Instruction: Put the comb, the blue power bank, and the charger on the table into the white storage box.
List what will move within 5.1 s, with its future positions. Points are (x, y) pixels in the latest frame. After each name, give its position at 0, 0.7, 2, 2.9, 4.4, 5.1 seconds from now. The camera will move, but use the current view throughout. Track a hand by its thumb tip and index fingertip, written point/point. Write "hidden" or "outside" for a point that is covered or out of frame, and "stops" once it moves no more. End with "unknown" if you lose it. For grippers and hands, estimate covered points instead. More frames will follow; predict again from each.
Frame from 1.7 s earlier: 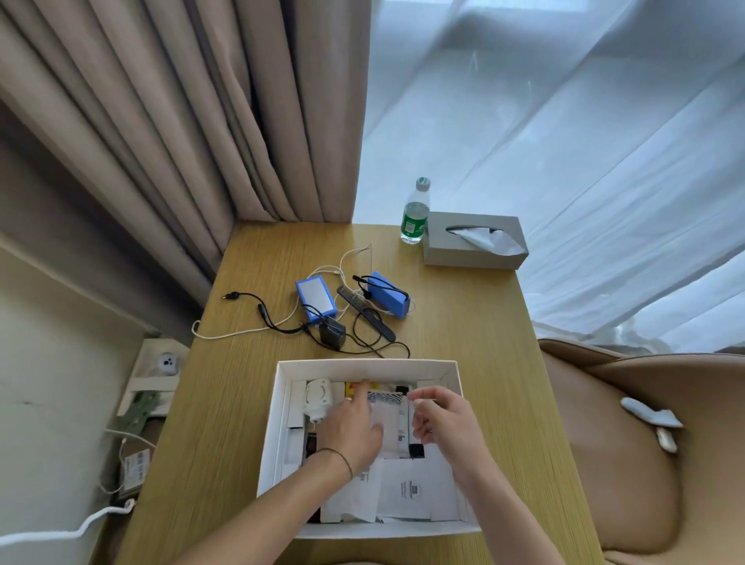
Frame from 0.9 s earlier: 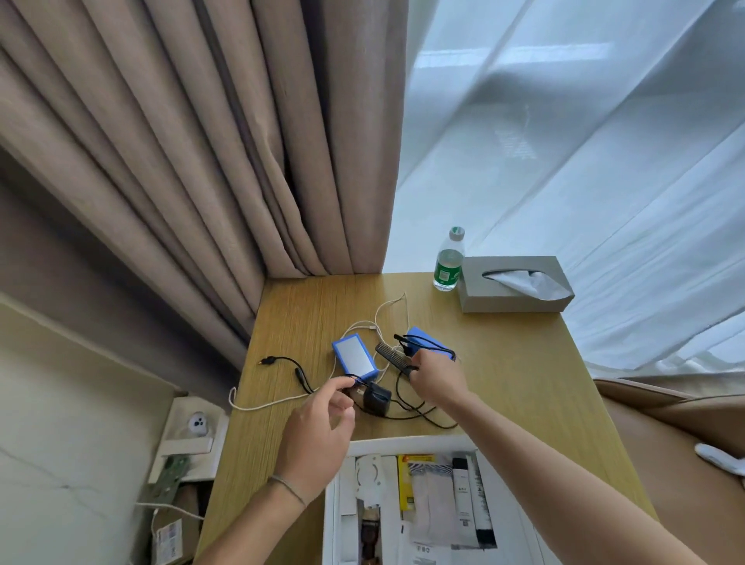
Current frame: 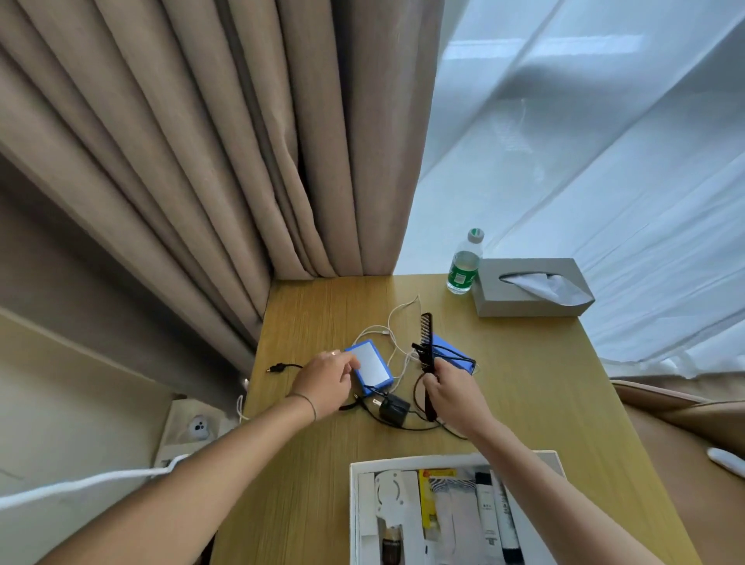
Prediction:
black comb: (428, 363) (452, 427) (418, 539) stops
blue power bank with black leads: (369, 366) (374, 374) (318, 394) (435, 561) (452, 497) (450, 494)
left hand: (343, 371)/(358, 367) (353, 371)/(381, 353) (374, 449)/(313, 410) (431, 538)/(489, 562) outside outside
right hand: (426, 374)/(428, 386) (446, 441)/(448, 455) (432, 471)/(403, 435) outside/(439, 542) outside outside

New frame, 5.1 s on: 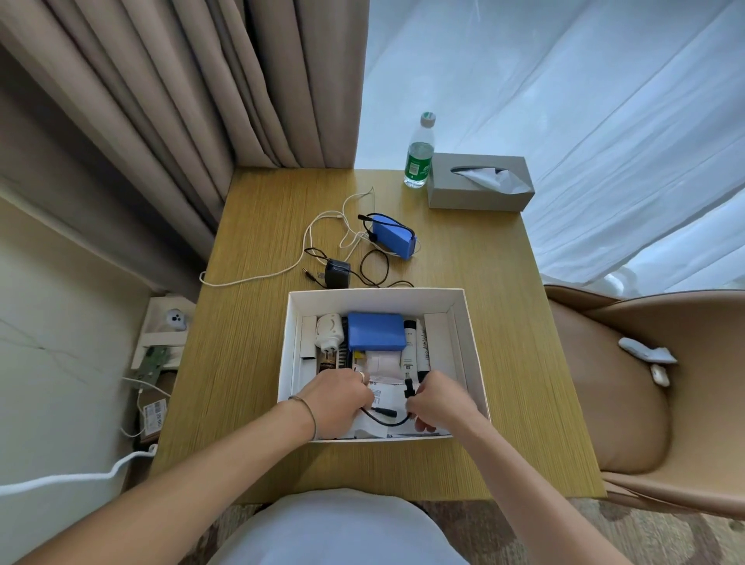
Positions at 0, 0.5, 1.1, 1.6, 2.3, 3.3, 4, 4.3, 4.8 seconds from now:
black charger with cord: (338, 274) (338, 274) (338, 274) (337, 275) (317, 245) (186, 193) (259, 231) (318, 272) (260, 207)
left hand: (362, 399)/(366, 404) (382, 398)/(385, 392) (295, 271)/(307, 275) (323, 282)/(323, 258) (317, 233)/(310, 228) (173, 193)/(201, 188) (257, 235)/(262, 250) (291, 272)/(296, 262) (243, 204)/(237, 202)
right hand: (415, 406)/(414, 414) (408, 389)/(417, 409) (370, 270)/(360, 271) (363, 265)/(350, 264) (343, 227)/(339, 211) (368, 205)/(368, 240) (365, 215)/(378, 243) (329, 178)/(332, 203) (276, 300)/(268, 324)

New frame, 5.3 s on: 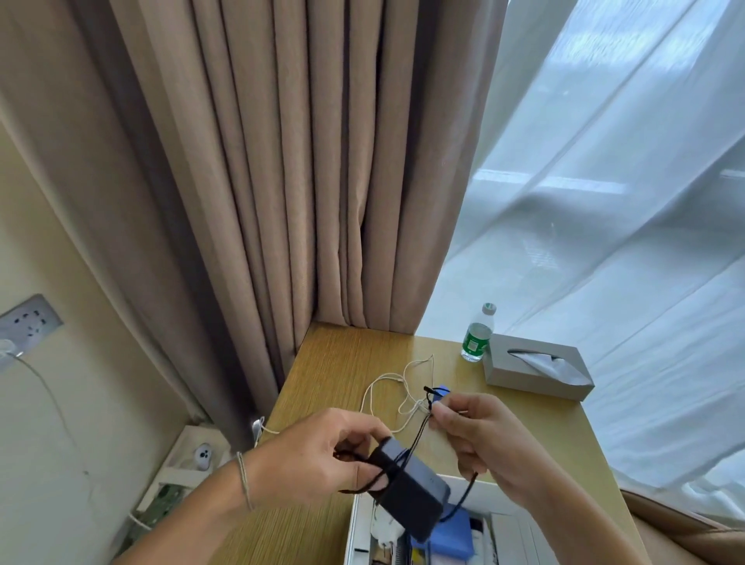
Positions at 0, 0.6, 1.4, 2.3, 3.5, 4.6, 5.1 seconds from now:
blue power bank with black leads: (440, 396) (440, 396) (440, 396) (440, 396) (440, 396) (440, 396) (455, 407)
black charger with cord: (409, 487) (383, 468) (378, 462) (413, 548) (472, 561) outside outside
left hand: (388, 470)/(397, 455) (370, 458)/(373, 444) (367, 451)/(369, 444) (400, 531)/(408, 528) (355, 558)/(375, 530) (384, 508)/(401, 492) (416, 432)/(432, 421)
right hand: (431, 408)/(430, 432) (404, 432)/(412, 456) (408, 422)/(422, 454) (421, 488)/(424, 494) (473, 560)/outside (498, 462)/(488, 465) (471, 427)/(477, 419)

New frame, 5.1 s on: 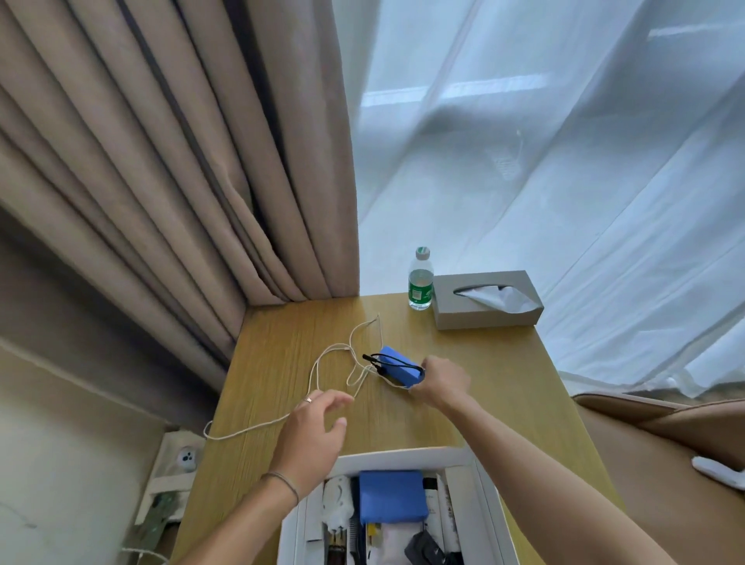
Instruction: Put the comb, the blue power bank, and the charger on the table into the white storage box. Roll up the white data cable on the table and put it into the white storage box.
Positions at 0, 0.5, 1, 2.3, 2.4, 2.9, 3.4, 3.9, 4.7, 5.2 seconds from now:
blue power bank with black leads: (399, 367) (393, 364) (380, 365) outside outside outside outside outside outside outside
left hand: (340, 417)/(355, 401) (332, 416)/(347, 401) (344, 386)/(347, 337) (311, 505)/(318, 511) (311, 501)/(317, 508) (377, 522)/(381, 531) (404, 514)/(404, 504) (408, 525)/(411, 513) (255, 449)/(266, 455) (263, 418)/(271, 414)
right hand: (415, 386)/(423, 375) (402, 358)/(405, 364) (375, 344)/(381, 339) outside outside outside outside outside (331, 447)/(315, 446) (309, 421)/(295, 419)

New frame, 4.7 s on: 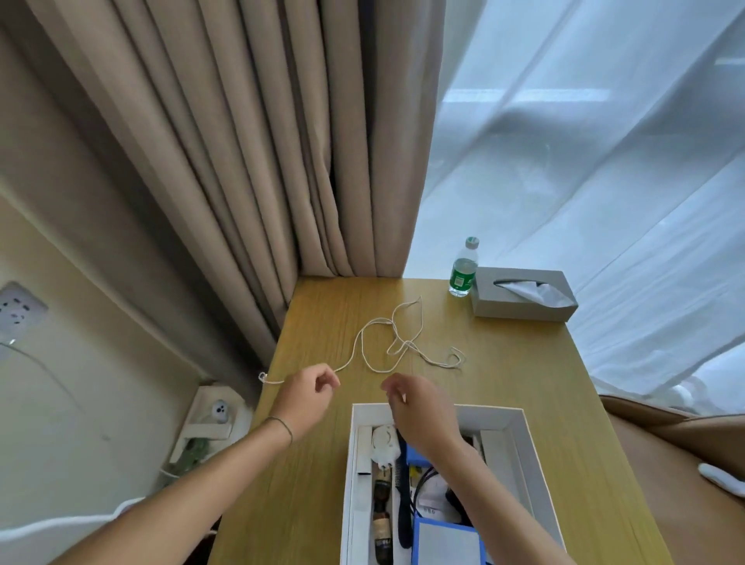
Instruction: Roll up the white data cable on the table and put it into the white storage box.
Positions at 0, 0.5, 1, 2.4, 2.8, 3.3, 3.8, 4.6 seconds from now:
white data cable: (390, 340) (390, 340) (385, 340) (174, 422) (221, 428) (253, 406) (254, 363) (212, 382)
left hand: (327, 386)/(337, 391) (321, 368)/(328, 366) (337, 367)/(334, 370) (125, 341)/(144, 347) (59, 324)/(92, 318) (251, 379)/(274, 366) (198, 306)/(222, 347) (162, 306)/(181, 329)
right hand: (398, 388)/(381, 387) (371, 370)/(356, 368) (366, 374)/(354, 370) (175, 391)/(148, 421) (226, 386)/(235, 412) (235, 349)/(252, 373) (269, 355)/(267, 388) (314, 392)/(318, 401)

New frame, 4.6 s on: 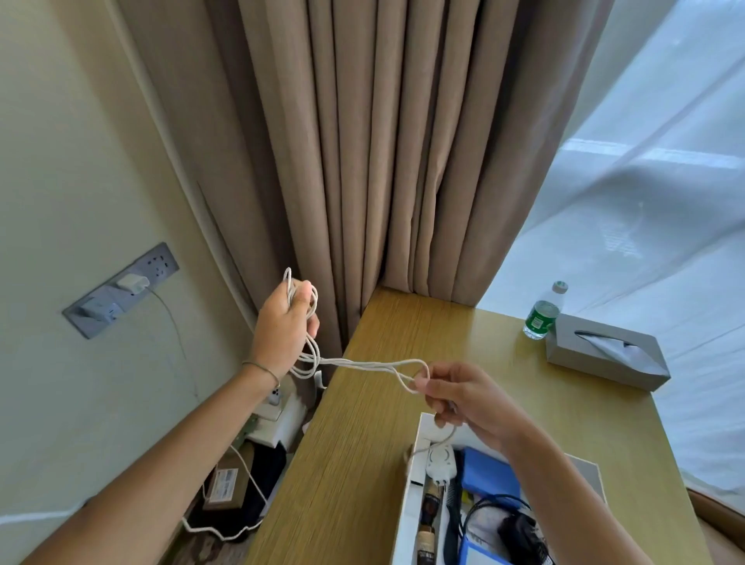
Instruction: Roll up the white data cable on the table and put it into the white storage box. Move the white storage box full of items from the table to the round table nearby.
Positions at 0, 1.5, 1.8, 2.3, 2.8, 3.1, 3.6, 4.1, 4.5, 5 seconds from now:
black comb: (454, 518) (454, 518) (454, 518) (454, 518) (454, 518) (454, 518) (454, 518) (452, 518) (448, 506) (443, 505)
blue power bank with black leads: (483, 556) (483, 556) (483, 556) (483, 556) (483, 556) (483, 556) (483, 556) outside outside outside
black charger with cord: (523, 537) (523, 537) (523, 537) (523, 537) (523, 537) (523, 537) (523, 537) (518, 540) (515, 534) outside
white data cable: (326, 355) (472, 466) (501, 498) (504, 492) (486, 498) (486, 511) (518, 520) (520, 521) (522, 512) (509, 529)
white storage box: (503, 507) (503, 507) (503, 507) (503, 507) (503, 507) (503, 507) (503, 507) (501, 520) (500, 510) (487, 523)
left hand: (303, 283)/(313, 305) (468, 403)/(478, 426) (493, 433)/(506, 439) (483, 487)/(500, 487) (433, 494)/(449, 503) (432, 488)/(448, 496) (412, 476)/(395, 505) (408, 491)/(401, 514) (408, 468)/(397, 488) (407, 446)/(384, 458)
right hand: (412, 386)/(412, 396) (541, 418)/(519, 428) (489, 470)/(485, 432) (518, 529)/(505, 497) (511, 531)/(501, 474) (494, 543)/(497, 466) (605, 541)/outside (609, 549)/outside (613, 556)/outside outside

